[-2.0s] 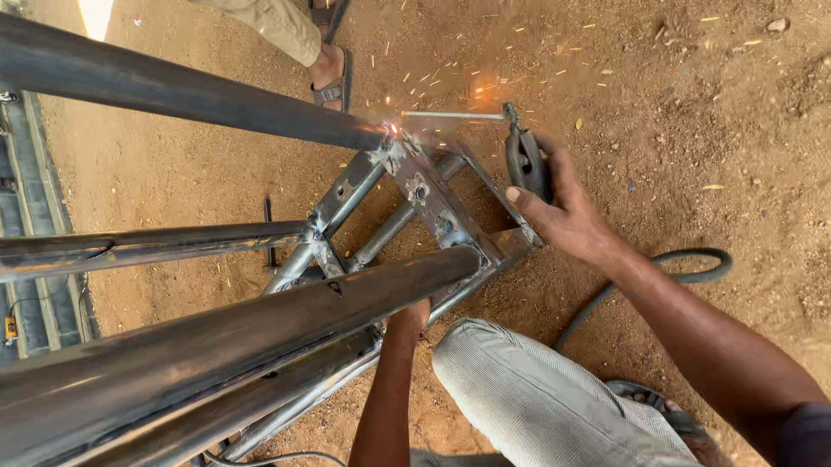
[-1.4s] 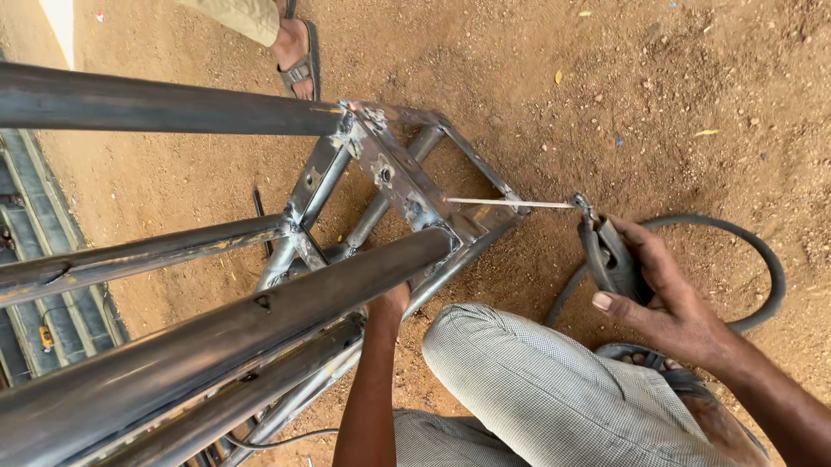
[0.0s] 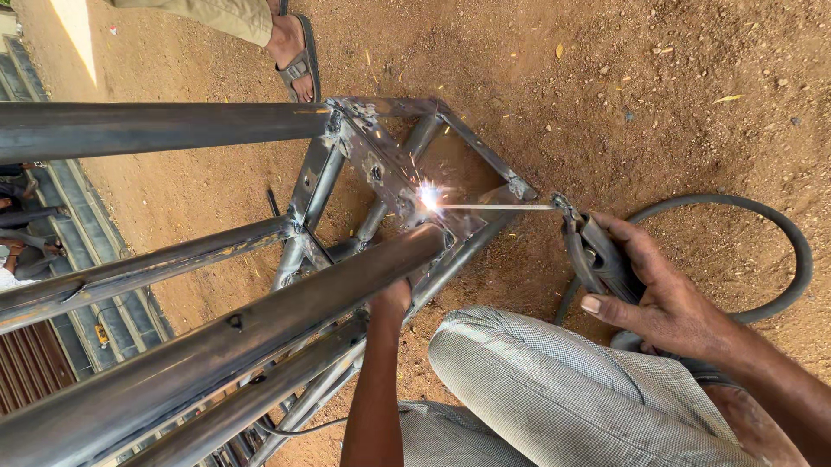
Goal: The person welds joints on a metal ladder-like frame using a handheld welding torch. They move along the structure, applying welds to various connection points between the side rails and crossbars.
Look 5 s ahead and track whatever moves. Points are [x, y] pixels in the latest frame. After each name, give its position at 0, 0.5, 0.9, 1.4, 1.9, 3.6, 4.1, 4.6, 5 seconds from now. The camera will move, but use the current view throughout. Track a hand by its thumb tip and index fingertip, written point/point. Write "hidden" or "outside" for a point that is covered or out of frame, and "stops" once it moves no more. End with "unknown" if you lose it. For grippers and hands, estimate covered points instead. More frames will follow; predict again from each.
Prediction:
black welding electrode holder with cable: [599, 258] [600, 260] [606, 254] [612, 257] [620, 253] hidden [206, 465] [244, 380] [259, 361]
left hand: [401, 259]/[394, 247] [400, 255]/[389, 247] [394, 252]/[394, 243] [389, 253]/[392, 246] [399, 261]/[387, 254] [349, 451]/[352, 450] [308, 347]/[310, 340] [315, 353]/[318, 336] [314, 358]/[324, 341]
right hand: [592, 307]/[600, 224] [594, 305]/[603, 221] [599, 300]/[608, 218] [608, 303]/[612, 226] [614, 297]/[624, 223] outside outside [268, 385]/[226, 374] [284, 374]/[244, 353]

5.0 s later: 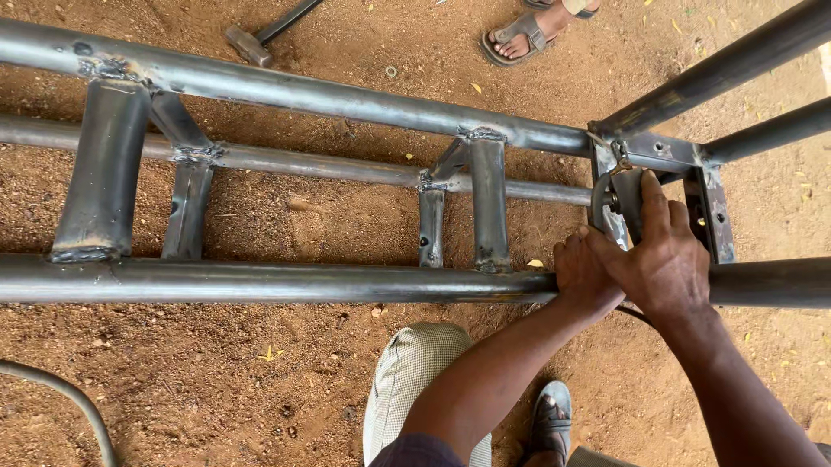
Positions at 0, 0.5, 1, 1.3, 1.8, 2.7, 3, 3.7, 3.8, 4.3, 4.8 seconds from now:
black welding electrode holder with cable: [623, 197] [619, 197] [619, 196] [617, 196] [615, 199] [680, 266] [659, 380] [635, 410] [635, 404] [629, 406] [629, 408]
left hand: [644, 267]/[607, 255] [648, 270]/[608, 259] [647, 270]/[605, 257] [646, 272]/[604, 253] [642, 270]/[603, 242] [562, 235]/[556, 242] [512, 162]/[505, 156] [260, 225]/[314, 188] [256, 235]/[308, 195] [243, 291]/[293, 243] [251, 304]/[296, 254]
right hand: [587, 241]/[657, 174] [586, 239]/[648, 172] [581, 235]/[649, 171] [581, 236]/[647, 174] [579, 239]/[647, 172] [623, 303]/[728, 235] [612, 403]/[701, 351] [599, 433]/[666, 391] [600, 433]/[665, 386] [596, 435]/[660, 387] [594, 440]/[658, 387]

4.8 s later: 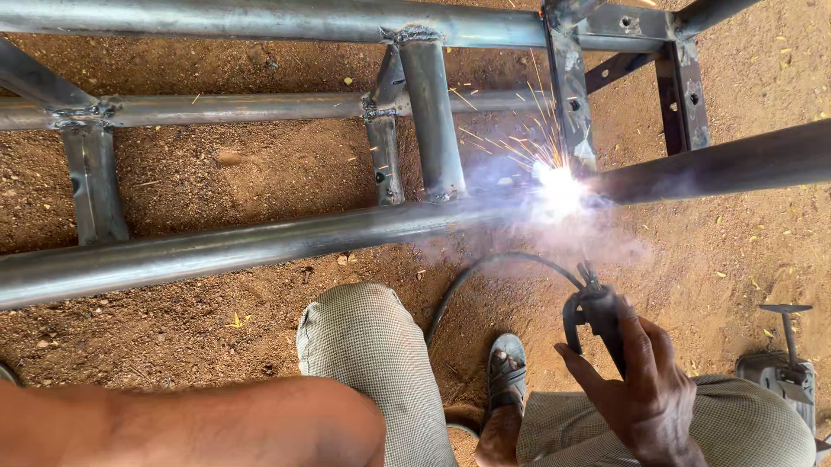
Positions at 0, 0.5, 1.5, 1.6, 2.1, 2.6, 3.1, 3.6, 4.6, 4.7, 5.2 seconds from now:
black welding electrode holder with cable: [596, 320] [588, 320] [583, 319] [583, 320] [589, 327] [594, 323] [595, 321] [604, 327] [634, 355] [635, 352] [657, 355]
bunch of thin welding rods: hidden hidden hidden hidden hidden hidden hidden outside [245, 64] [244, 59] [301, 38]
left hand: [44, 316]/[121, 232] [61, 307]/[128, 229] [72, 323]/[124, 244] [76, 320]/[127, 246] [93, 298]/[134, 231] [93, 288]/[132, 225] [95, 273]/[127, 214] [83, 251]/[112, 190] [277, 31]/outside [318, 61]/[304, 25] [347, 87]/[356, 87]
right hand: [563, 356]/[624, 296] [561, 353]/[613, 300] [559, 352]/[609, 301] [559, 355]/[608, 302] [560, 356]/[614, 312] [568, 355]/[622, 308] [569, 350]/[621, 304] [572, 349]/[631, 308] [627, 406]/[647, 324] [627, 401]/[646, 321] [649, 407]/[676, 314]

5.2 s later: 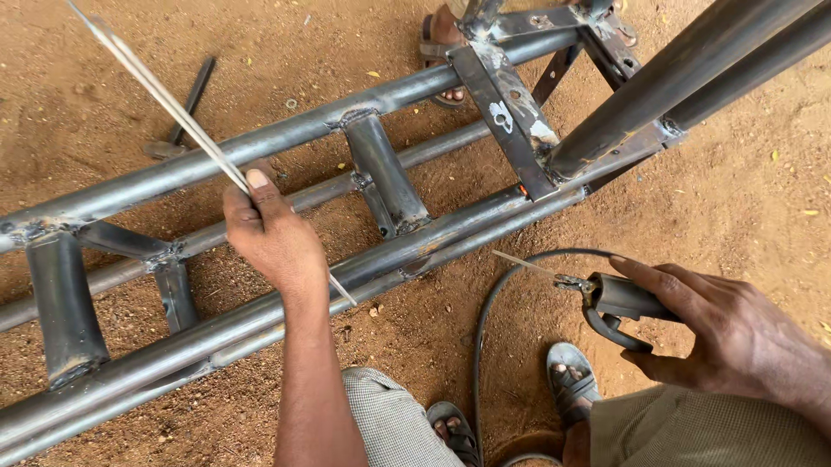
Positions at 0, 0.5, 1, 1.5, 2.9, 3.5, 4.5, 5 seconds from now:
black welding electrode holder with cable: [626, 302] [642, 302] [672, 267] [661, 242] [703, 225] [791, 120] [633, 34] [604, 43]
bunch of thin welding rods: [214, 153] [272, 172] [313, 157] [381, 148] [439, 141] [451, 121] [458, 151] [465, 143]
left hand: [253, 170]/[267, 168] [293, 180]/[307, 192] [338, 190]/[346, 183] [399, 192]/[402, 200] [453, 187]/[445, 186] [492, 184]/[450, 140] [476, 162]/[464, 148] [482, 148]/[469, 141]
right hand: [643, 359]/[623, 256] [651, 363]/[629, 259] [652, 328]/[681, 240] [637, 298]/[668, 202] [671, 281]/[719, 191] [799, 87]/[769, 93] [620, 51]/[634, 13] [595, 64]/[599, 31]

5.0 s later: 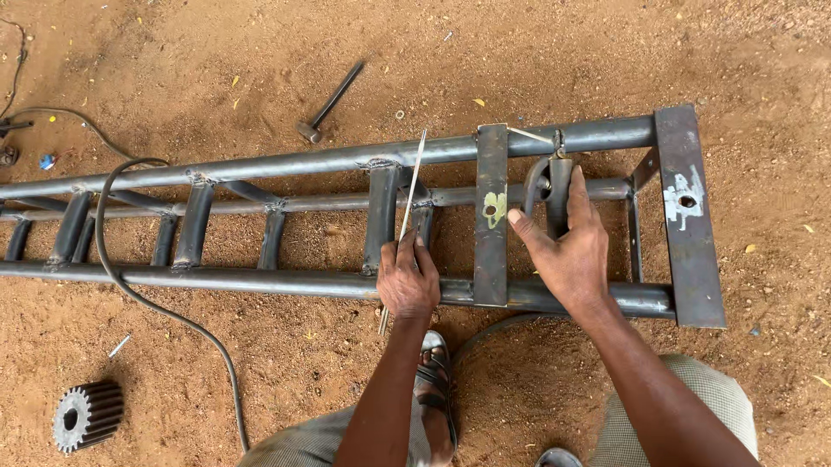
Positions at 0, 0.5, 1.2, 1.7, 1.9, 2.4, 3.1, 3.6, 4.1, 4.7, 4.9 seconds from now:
black welding electrode holder with cable: [553, 192] [556, 192] [563, 190] [568, 190] [568, 190] [570, 192] [578, 188] [570, 190] stops
right hand: [514, 215]/[571, 173] [520, 216]/[587, 171] [532, 211]/[586, 181] [541, 209]/[582, 181] [540, 210]/[581, 181] [544, 211]/[582, 183] [549, 211]/[592, 180] [541, 212]/[586, 175] stops

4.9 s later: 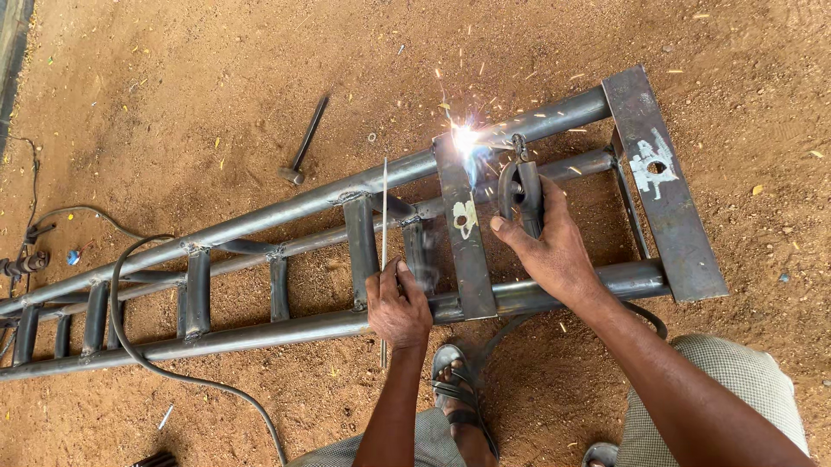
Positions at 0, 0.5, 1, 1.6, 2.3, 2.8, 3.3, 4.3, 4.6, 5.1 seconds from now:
black welding electrode holder with cable: [522, 196] [524, 196] [524, 195] [521, 196] [522, 195] [526, 191] [521, 193] [521, 195] [555, 170] [603, 190]
bunch of thin welding rods: [384, 261] [385, 261] [385, 261] [385, 261] [385, 260] [386, 260] [384, 260] [385, 263] [383, 264] [398, 238]
left hand: [401, 266]/[398, 260] [401, 265]/[398, 259] [401, 265]/[396, 259] [402, 266]/[398, 260] [402, 265]/[398, 261] [400, 265]/[397, 260] [400, 268]/[396, 264] [400, 267]/[397, 261] [399, 269]/[393, 263] [413, 221]/[420, 218]
right hand: [496, 224]/[537, 178] [497, 226]/[535, 178] [496, 226]/[536, 172] [495, 227]/[534, 178] [497, 225]/[536, 178] [500, 219]/[541, 170] [499, 222]/[536, 173] [498, 223]/[533, 176] [518, 207]/[567, 157] [600, 230]/[636, 181]

